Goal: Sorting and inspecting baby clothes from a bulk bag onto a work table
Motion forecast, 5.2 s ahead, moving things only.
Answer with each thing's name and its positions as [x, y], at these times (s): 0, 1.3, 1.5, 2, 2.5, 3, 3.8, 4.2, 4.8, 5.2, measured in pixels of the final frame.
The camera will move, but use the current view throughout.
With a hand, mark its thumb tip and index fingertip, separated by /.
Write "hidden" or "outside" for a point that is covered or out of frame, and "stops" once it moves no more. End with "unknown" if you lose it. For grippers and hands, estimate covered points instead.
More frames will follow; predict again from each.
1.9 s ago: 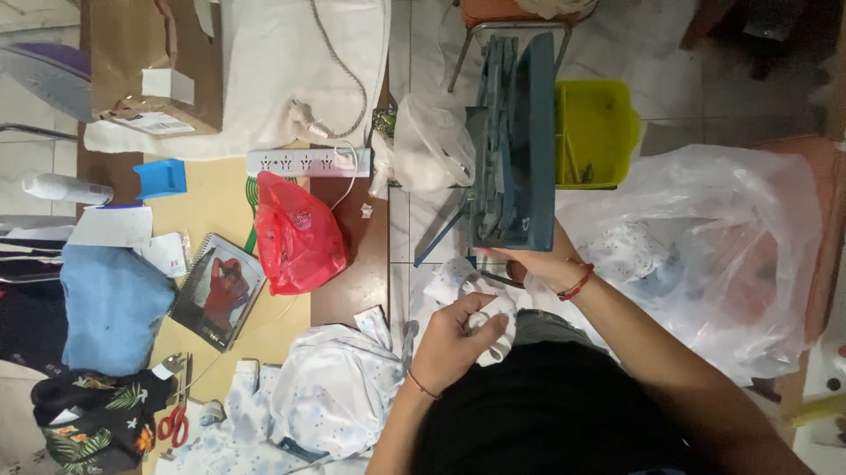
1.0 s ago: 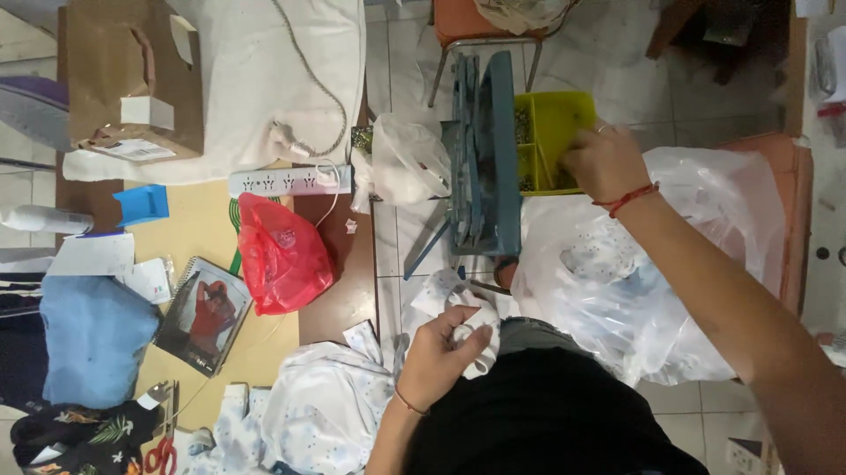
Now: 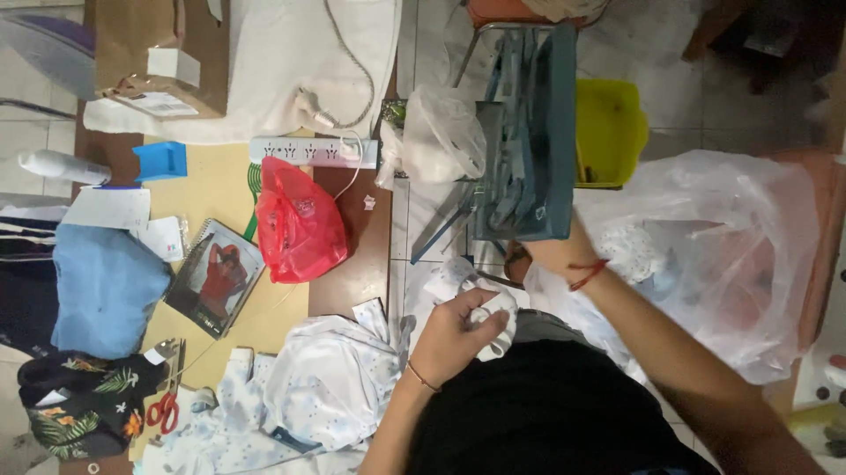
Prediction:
white baby garment with blue print: [476, 303] [481, 291] [482, 265] [469, 241] [470, 241] [469, 240] [478, 302] [472, 295] [485, 292] [484, 293]
left hand: [503, 322]/[501, 309] [480, 291]/[481, 280] [480, 254]/[479, 252] [472, 233]/[470, 233] [476, 231]/[473, 233] [475, 231]/[473, 229] [511, 316]/[504, 308] [504, 320]/[494, 317] [511, 316]/[502, 306] [518, 317]/[511, 308]
right hand: [542, 196]/[534, 199] [505, 275]/[504, 274] [500, 242]/[503, 230] [492, 222]/[498, 208] [499, 228]/[502, 217] [503, 234]/[503, 227] [534, 161]/[541, 162] [505, 216]/[508, 227] [579, 175]/[576, 177] [616, 147]/[641, 139]

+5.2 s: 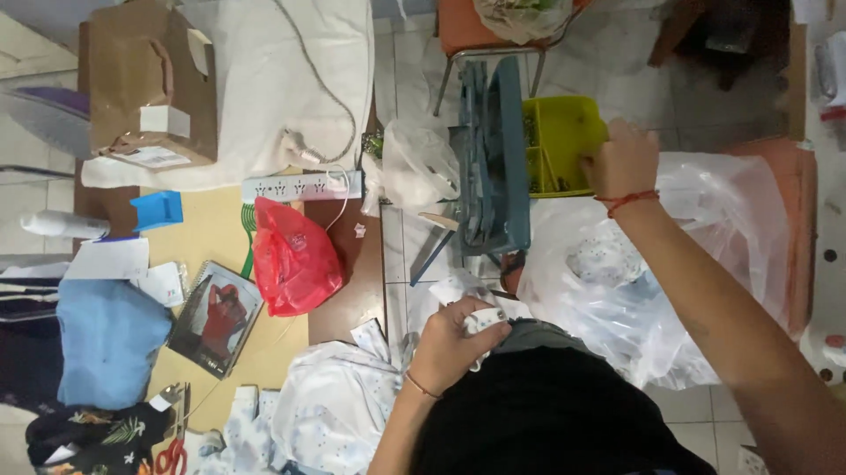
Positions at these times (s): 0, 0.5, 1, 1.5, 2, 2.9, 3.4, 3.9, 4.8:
white baby garment with blue print: [469, 307] [470, 306] [466, 311] [467, 317] [455, 303] [497, 327] [505, 341] [496, 315] [465, 262]
left hand: [503, 327]/[497, 320] [506, 333]/[492, 322] [502, 332]/[491, 318] [488, 362]/[481, 342] [431, 323]/[410, 325] [518, 344]/[506, 340] [504, 333]/[496, 328] [492, 309]/[488, 309] [458, 249]/[454, 252]
right hand: [583, 158]/[604, 148] [504, 212]/[515, 213] [495, 226]/[495, 225] [503, 345]/[492, 340] [506, 314]/[480, 310] [514, 353]/[508, 320] [524, 349]/[533, 349] [509, 304]/[509, 299] [468, 236]/[478, 226]

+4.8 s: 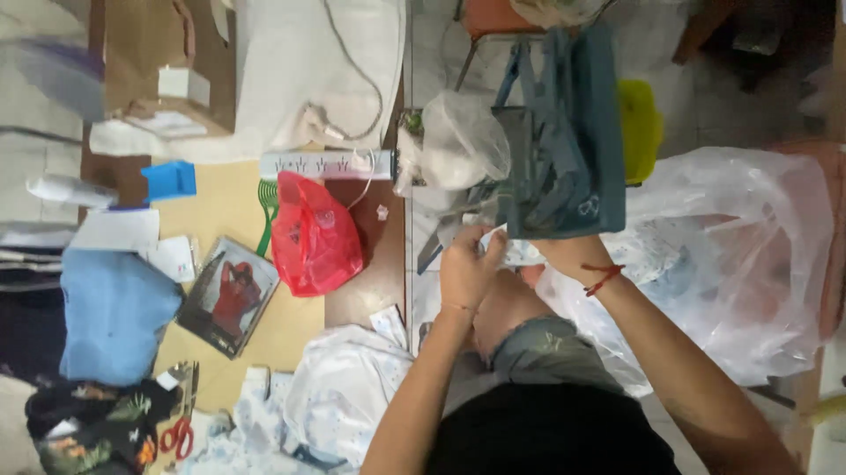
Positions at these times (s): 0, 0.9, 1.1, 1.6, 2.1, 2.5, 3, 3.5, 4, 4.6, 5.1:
white baby garment with blue print: [509, 251] [502, 244] [518, 262] [523, 323] [534, 320] [538, 300] [550, 305] [552, 293] [551, 298] [542, 297] [540, 310]
left hand: [502, 237]/[496, 240] [500, 241]/[496, 239] [504, 259]/[501, 250] [519, 318]/[515, 313] [519, 336]/[497, 339] [516, 317]/[512, 307] [524, 313]/[515, 305] [535, 314]/[525, 310] [552, 302]/[542, 303] [558, 318]/[544, 311] [554, 331]/[543, 325]
right hand: [517, 224]/[525, 213] [516, 220]/[529, 212] [529, 249]/[533, 238] [528, 306]/[531, 312] [623, 152]/[623, 151] [636, 150]/[621, 150] [606, 170]/[600, 169] [617, 149]/[621, 144] [591, 151]/[576, 169] [570, 170]/[577, 178] [577, 175]/[585, 186]

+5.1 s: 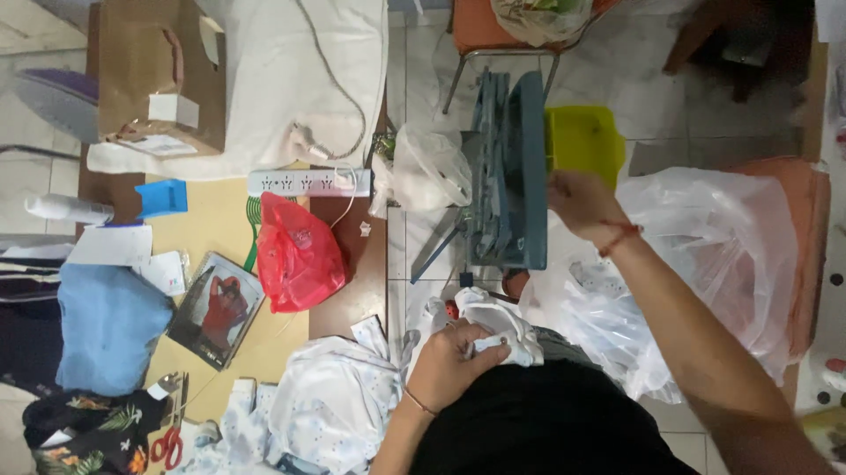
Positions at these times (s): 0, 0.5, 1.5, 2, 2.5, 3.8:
white baby garment with blue print: [494, 330] [496, 328] [491, 328] [479, 330] [477, 332] [460, 346]
left hand: [505, 350]/[498, 344] [509, 352]/[500, 346] [502, 348]/[492, 344] [492, 350]/[486, 341] [494, 354]/[483, 347] [407, 373]/[385, 357]
right hand: [539, 196]/[547, 206] [490, 264]/[517, 276] [539, 265]/[525, 255] [507, 268]/[505, 256] [481, 268]/[481, 253] [513, 357]/[518, 351]

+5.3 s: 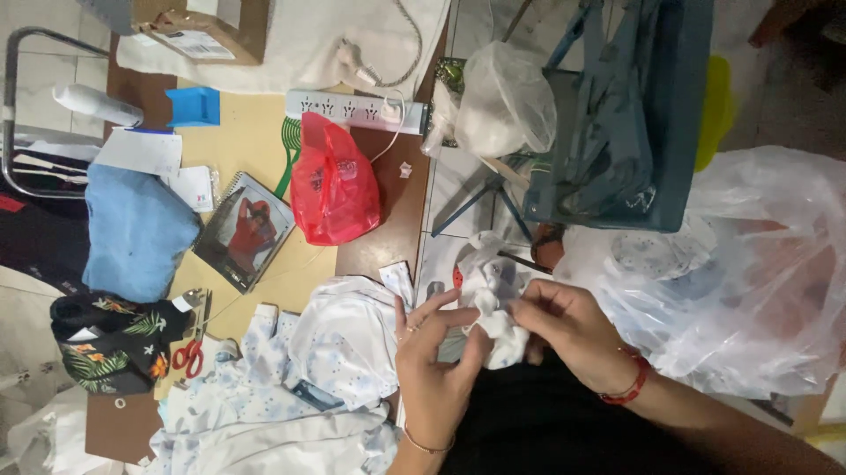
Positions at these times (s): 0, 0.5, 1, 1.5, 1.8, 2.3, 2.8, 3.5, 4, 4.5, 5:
white baby garment with blue print: [492, 310] [465, 302] [463, 314] [405, 329] [467, 338] [504, 308] [531, 252] [517, 218] [531, 243] [512, 233] [377, 334]
left hand: [480, 330]/[478, 330] [468, 351]/[464, 349] [429, 378]/[432, 379] [291, 334]/[291, 336] [430, 292]/[431, 288] [506, 266]/[507, 263] [524, 210]/[519, 216] [528, 208]/[520, 213] [525, 214]/[518, 218] [519, 231]/[518, 226] [313, 335]/[322, 334]
right hand: [511, 303]/[522, 325] [490, 296]/[491, 269] [509, 259]/[500, 258] [444, 283]/[438, 281] [437, 296]/[436, 299] [528, 276]/[525, 271] [550, 206]/[560, 186] [547, 198]/[556, 185] [541, 196]/[551, 187] [540, 224]/[546, 218] [463, 284]/[461, 290]

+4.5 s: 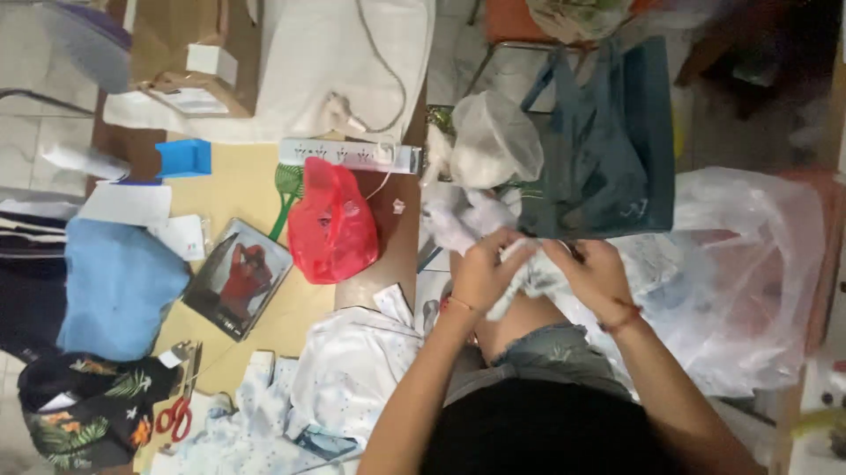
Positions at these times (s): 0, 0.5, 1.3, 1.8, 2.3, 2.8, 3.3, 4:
white baby garment with blue print: [509, 257] [387, 366] [365, 344] stops
small clear packet of metal snaps: hidden hidden hidden hidden [336, 231] [330, 229] [339, 267] hidden
left hand: [528, 250]/[525, 246] [338, 364]/[345, 362] [303, 255]/[291, 245] [328, 248]/[329, 247] [314, 260]/[306, 248] [313, 258]/[318, 258] [350, 289]/[315, 265] [196, 389]/[199, 381]
right hand: [544, 243]/[548, 238] [483, 302]/[479, 308] [364, 239]/[343, 227] [356, 230]/[327, 208] [371, 236]/[336, 199] [357, 218]/[358, 209] [356, 259]/[363, 255] [353, 329]/[335, 329]

